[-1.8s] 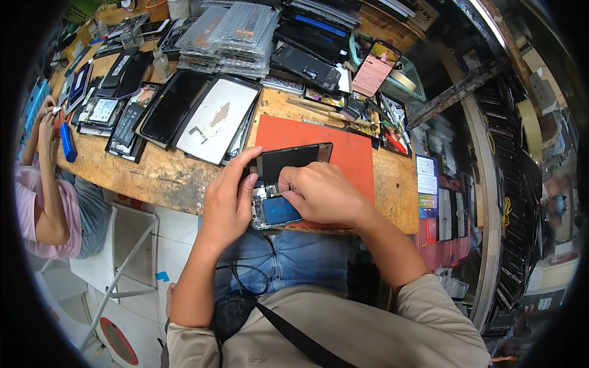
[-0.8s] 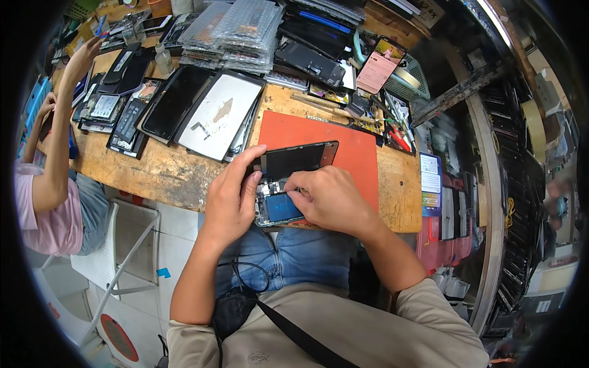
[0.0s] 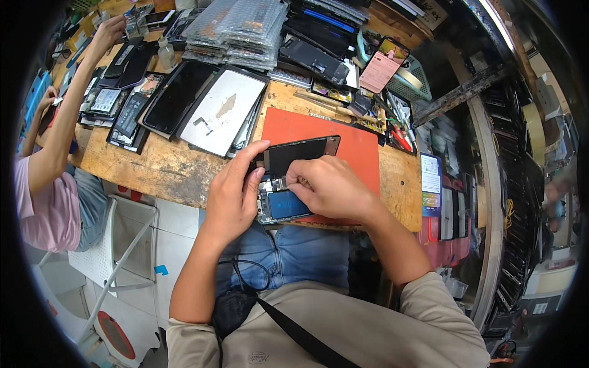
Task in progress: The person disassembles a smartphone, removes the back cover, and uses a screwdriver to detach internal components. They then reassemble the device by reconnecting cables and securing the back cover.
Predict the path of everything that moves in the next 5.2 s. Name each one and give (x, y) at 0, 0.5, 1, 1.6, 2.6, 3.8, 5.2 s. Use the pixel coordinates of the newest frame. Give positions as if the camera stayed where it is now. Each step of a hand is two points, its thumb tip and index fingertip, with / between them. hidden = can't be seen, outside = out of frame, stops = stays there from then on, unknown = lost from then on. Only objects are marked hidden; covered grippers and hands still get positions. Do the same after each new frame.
phone display panel: (298, 154) (296, 157) (284, 162) (282, 157) (283, 157) (357, 86) (352, 89)
open phone body with blue battery: (285, 201) (299, 197) (301, 199) (297, 198) (297, 199) (287, 197) (288, 197)
brass precision screwdriver: hidden (348, 150) (343, 161) (335, 160) hidden (380, 161) (380, 160)
left hand: (260, 171)/(266, 143) (258, 171)/(261, 146) (275, 192)/(275, 187) (277, 191)/(274, 187) (273, 186)/(271, 180) (255, 207)/(265, 193) (255, 212)/(268, 193)
right hand: (296, 185)/(296, 182) (323, 162)/(324, 160) (316, 165)/(326, 167) (314, 165)/(318, 163) (313, 164)/(316, 163) (378, 111)/(372, 120) (377, 111)/(370, 116)

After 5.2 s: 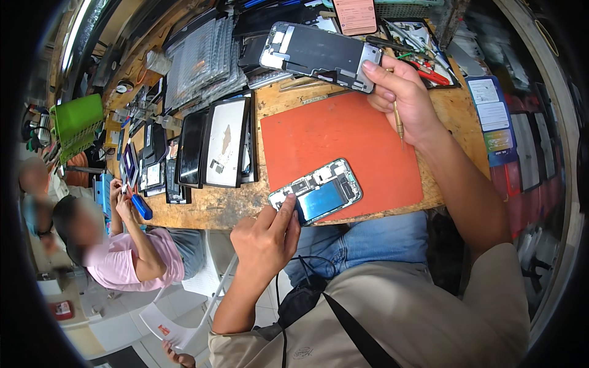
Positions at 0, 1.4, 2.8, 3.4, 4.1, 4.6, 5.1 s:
phone display panel: (319, 56) (319, 66) (352, 69) (349, 71) (361, 25) (321, 51) (319, 178)
open phone body with blue battery: (317, 193) (316, 194) (334, 180) (338, 184) (322, 140) (302, 98) (302, 98)
brass precision screwdriver: (399, 120) (391, 118) hidden hidden (402, 108) (391, 117) (398, 103)
left hand: (288, 217)/(292, 198) (282, 220)/(284, 196) (325, 200)/(311, 177) (316, 194)/(306, 189) (314, 168)/(314, 117) (236, 78)/(243, 65) (269, 168)/(276, 153)
right hand: (364, 61)/(361, 71) (357, 67)/(349, 75) (393, 73)/(389, 70) (391, 78)/(383, 70) (388, 43)/(383, 50) (356, 64)/(350, 68) (389, 50)/(369, 60)

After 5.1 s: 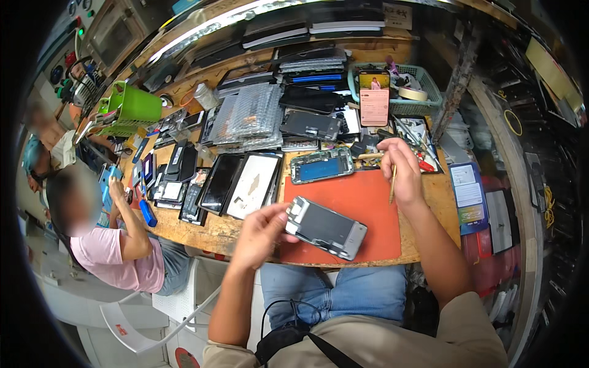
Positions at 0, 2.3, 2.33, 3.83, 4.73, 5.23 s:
phone display panel: (326, 227) (335, 237) stops
brass precision screwdriver: (393, 182) hidden hidden (502, 186) hidden hidden
left hand: (286, 214)/(293, 205) (301, 216)/(307, 213) (301, 216)/(307, 214) (286, 217)/(292, 211) unknown
right hand: (393, 142)/(378, 148) (363, 171)/(366, 175) (363, 172)/(365, 176) (429, 166)/(442, 152) unknown

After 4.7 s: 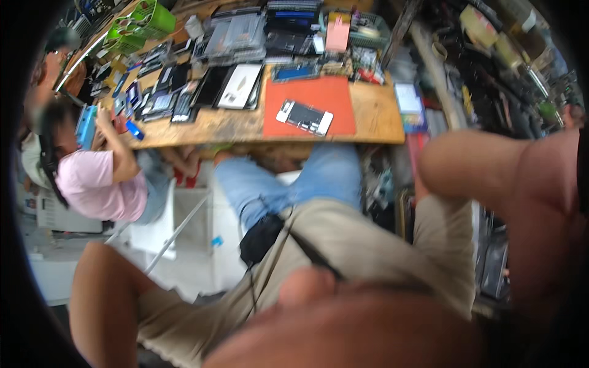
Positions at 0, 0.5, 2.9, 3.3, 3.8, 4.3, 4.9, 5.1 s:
brass precision screwdriver: hidden hidden hidden (401, 121) hidden hidden (326, 125) (326, 55)
left hand: outside (319, 318)/(342, 293) (177, 354)/(160, 327) (124, 341)/(101, 310) (251, 185)/(249, 176) (245, 190)/(246, 185) (263, 179)/(265, 174) (262, 181)/(264, 176)
right hand: (552, 154)/(563, 145) (525, 209)/(535, 196) (447, 96)/(448, 97) (371, 77)/(378, 85) (333, 170)/(338, 168) (321, 191)/(322, 187) (325, 128)/(329, 123) (316, 70)/(322, 63)

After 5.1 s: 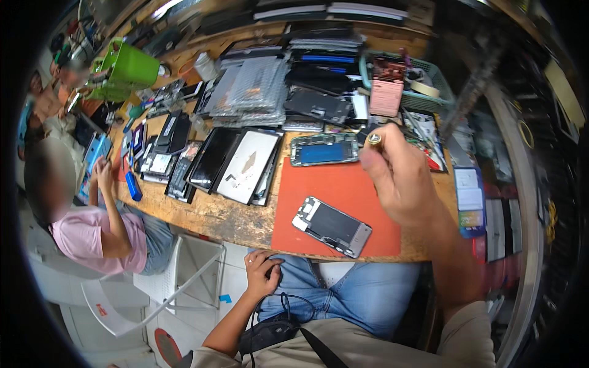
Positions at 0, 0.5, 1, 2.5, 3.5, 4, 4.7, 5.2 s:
brass precision screwdriver: (375, 141) (368, 177) (366, 175) (354, 138) (318, 193) (314, 197) (306, 205) (311, 201)
left hand: (278, 269)/(281, 263) (272, 264)/(274, 259) (272, 259)/(275, 255) (257, 255)/(261, 252) (282, 215)/(292, 184) (285, 215)/(297, 189) (292, 215)/(292, 208) (294, 216)/(293, 209)
right hand: (356, 167)/(366, 156) (354, 174)/(360, 167) (349, 172)/(350, 168) (352, 144)/(361, 137) (305, 197)/(302, 187) (303, 199)/(303, 190) (307, 207)/(300, 195) (313, 203)/(308, 189)

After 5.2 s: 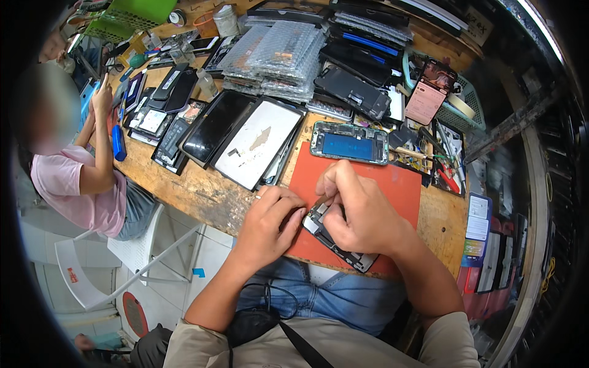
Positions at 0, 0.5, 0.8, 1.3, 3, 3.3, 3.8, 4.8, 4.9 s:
brass precision screwdriver: (325, 200) (358, 186) (377, 178) (377, 178) (377, 178) (377, 178) (377, 178) (377, 178) hidden
brass precision screwdriver: hidden hidden hidden hidden hidden hidden (428, 142) (396, 155) (363, 169)
left hand: (300, 213)/(302, 205) (277, 206)/(274, 211) (278, 202)/(269, 207) (286, 187)/(281, 201) (307, 199)/(301, 203) (307, 200)/(300, 202) (306, 198)/(300, 198) (308, 192)/(305, 191) (304, 192)/(302, 191)
right hand: (330, 205)/(329, 189) (332, 170)/(341, 144) (326, 189)/(324, 172) (337, 178)/(336, 173) (473, 147)/(473, 134) (468, 158)/(469, 151) (436, 142)/(439, 141) (386, 155)/(396, 138) (357, 167)/(363, 149)

